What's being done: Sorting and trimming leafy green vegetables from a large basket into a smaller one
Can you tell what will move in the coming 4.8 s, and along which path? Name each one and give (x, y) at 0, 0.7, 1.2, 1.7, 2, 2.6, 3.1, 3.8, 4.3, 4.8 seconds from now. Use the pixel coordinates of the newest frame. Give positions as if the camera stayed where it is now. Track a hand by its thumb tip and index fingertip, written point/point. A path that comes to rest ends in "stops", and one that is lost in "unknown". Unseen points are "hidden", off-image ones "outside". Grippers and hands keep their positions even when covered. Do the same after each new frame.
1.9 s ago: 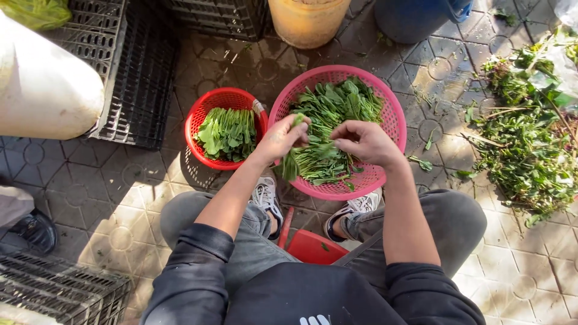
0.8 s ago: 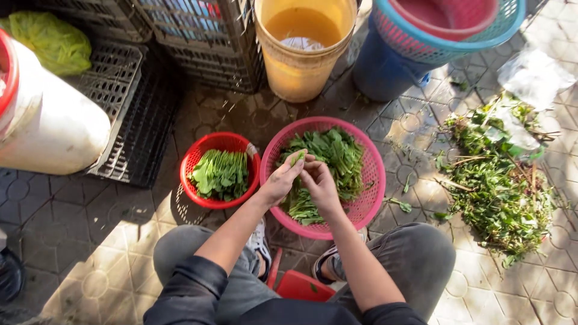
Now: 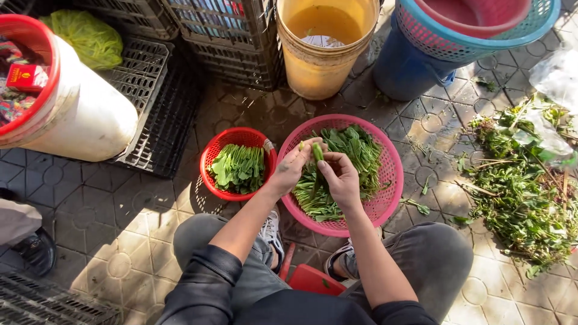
bunch of leafy greens: (317, 164) (316, 151) (289, 146) (273, 126) (299, 152) (310, 174) (289, 161) (288, 160) (306, 161) (307, 164)
leafy green stem: hidden hidden hidden hidden (333, 172) (316, 171) hidden hidden hidden hidden
leafy green stem: hidden hidden hidden hidden hidden hidden hidden (336, 166) (323, 174) (314, 159)
left hand: (309, 145)/(320, 138) (321, 149)/(329, 155) (296, 131)/(302, 142) (281, 123)/(286, 132) (313, 143)/(309, 154) (323, 171)/(326, 168) (302, 147)/(300, 152) (300, 148)/(299, 150) (319, 152)/(316, 160) (320, 158)/(324, 157)
right hand: (321, 162)/(325, 156) (333, 144)/(332, 137) (363, 164)/(366, 161) (364, 172)/(368, 168) (351, 167)/(346, 162) (314, 157)/(315, 154) (337, 150)/(336, 149) (337, 159)/(337, 157) (334, 156)/(332, 154) (324, 150)/(321, 148)

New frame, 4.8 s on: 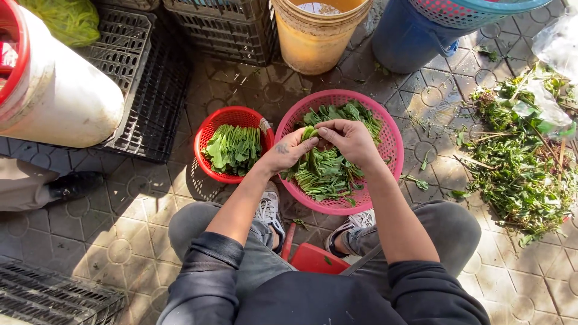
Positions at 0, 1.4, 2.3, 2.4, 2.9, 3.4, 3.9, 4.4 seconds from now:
bunch of leafy greens: (305, 144) (160, 178) (226, 143) stops
left hand: (318, 138)/(323, 136) (165, 162)/(156, 161) (241, 139)/(227, 137) (239, 137)/(225, 135) (222, 144)/(223, 143) (210, 124)/(207, 128) (5, 117)/(16, 116) (45, 126)/(66, 134)
right hand: (322, 129)/(319, 127) (67, 125)/outside (364, 144)/(362, 129) (364, 145)/(362, 130) (364, 203)/(359, 175) (348, 164)/(349, 170) outside outside

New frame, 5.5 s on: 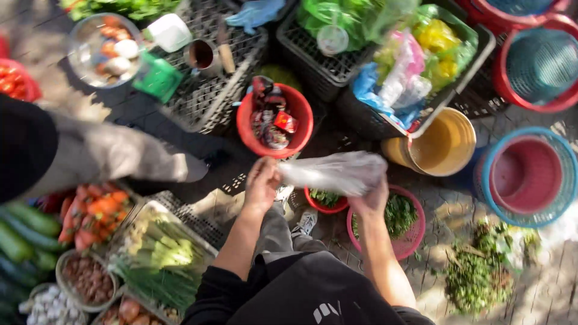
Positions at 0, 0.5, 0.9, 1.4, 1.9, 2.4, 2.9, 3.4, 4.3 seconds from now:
clear plastic bag: (332, 173) (215, 214) (121, 182) (87, 146) (105, 150) (103, 137) (101, 143) (80, 129) (73, 112)
left hand: (269, 161)/(270, 160) (199, 228)/(194, 213) (102, 181)/(94, 175) (72, 143)/(62, 140) (89, 147)/(94, 136) (78, 133)/(92, 121) (44, 129)/(64, 112) outside/(14, 112) (37, 119)/(31, 119)
right hand: (379, 162)/(374, 158) (180, 208)/(175, 194) (124, 180)/(101, 177) (104, 140)/(102, 131) (105, 142)/(114, 136) (81, 127)/(90, 131) (98, 148)/(100, 132) (78, 144)/(80, 113) (54, 120)/(68, 119)

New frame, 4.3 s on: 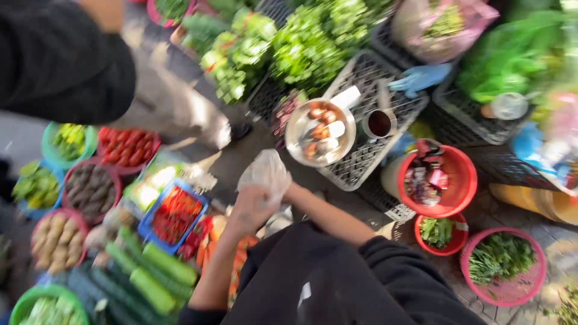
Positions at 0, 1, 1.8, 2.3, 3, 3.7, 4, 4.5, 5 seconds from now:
clear plastic bag: (266, 179) hidden (251, 97) (269, 111) (245, 161) (270, 178) (266, 189) (272, 213) (261, 205)
round metal scale bowl: (320, 133) (321, 138) (333, 129) (295, 171) (280, 139) (335, 136) (327, 131) stops
shallots and garlic bulbs: (323, 131) (324, 136) (335, 127) (300, 163) (260, 159) (261, 180) (261, 189) (267, 213) (262, 206)
right hand: (259, 191)/(268, 188) (362, 137)/(363, 127) (365, 120)/(363, 123) (303, 134)/(299, 127) (268, 119)/(273, 120) (358, 127)/(361, 133) (328, 141)/(339, 130) (280, 202)/(283, 200) (281, 187)/(267, 190)

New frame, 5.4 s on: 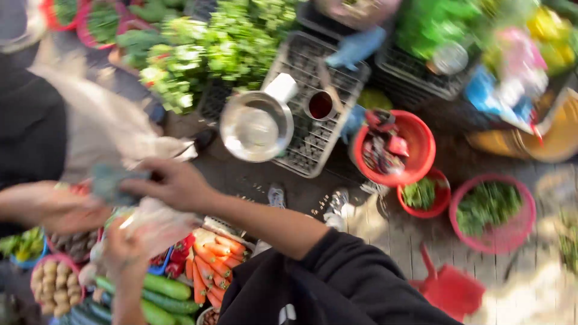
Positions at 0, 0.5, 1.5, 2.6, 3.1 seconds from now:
clear plastic bag: (158, 227) (177, 216) hidden hidden (4, 69)
blue banknote: (117, 183) (386, 183) (366, 178) hidden hidden
brownish banknotes: hidden hidden (380, 143) (419, 187) (151, 166)
red basin holding cloth and packet: (393, 148) (393, 148) (306, 209) (393, 151) (389, 162)
left hand: (138, 229)/(126, 218) (253, 149)/(241, 166) (270, 251)/(268, 238) (362, 177)/(347, 168) (160, 161)/(153, 159)
right hand: (130, 185)/(136, 186) (389, 186)/(389, 182) (378, 183)/(376, 185) (421, 172)/(430, 151) (290, 206)/(288, 179)

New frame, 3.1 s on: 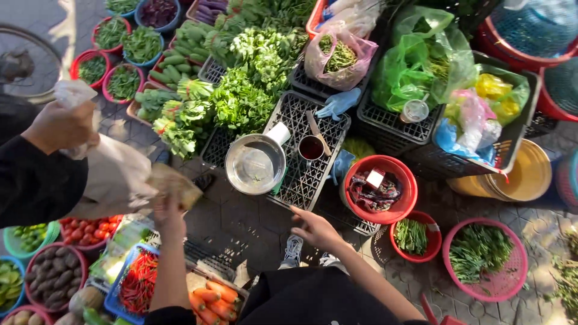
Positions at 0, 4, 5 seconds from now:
left hand: (180, 186)/(173, 184) (388, 122)/(389, 118) (425, 267)/(416, 262)
right hand: (293, 231)/(292, 206) (373, 304)/(375, 302) outside

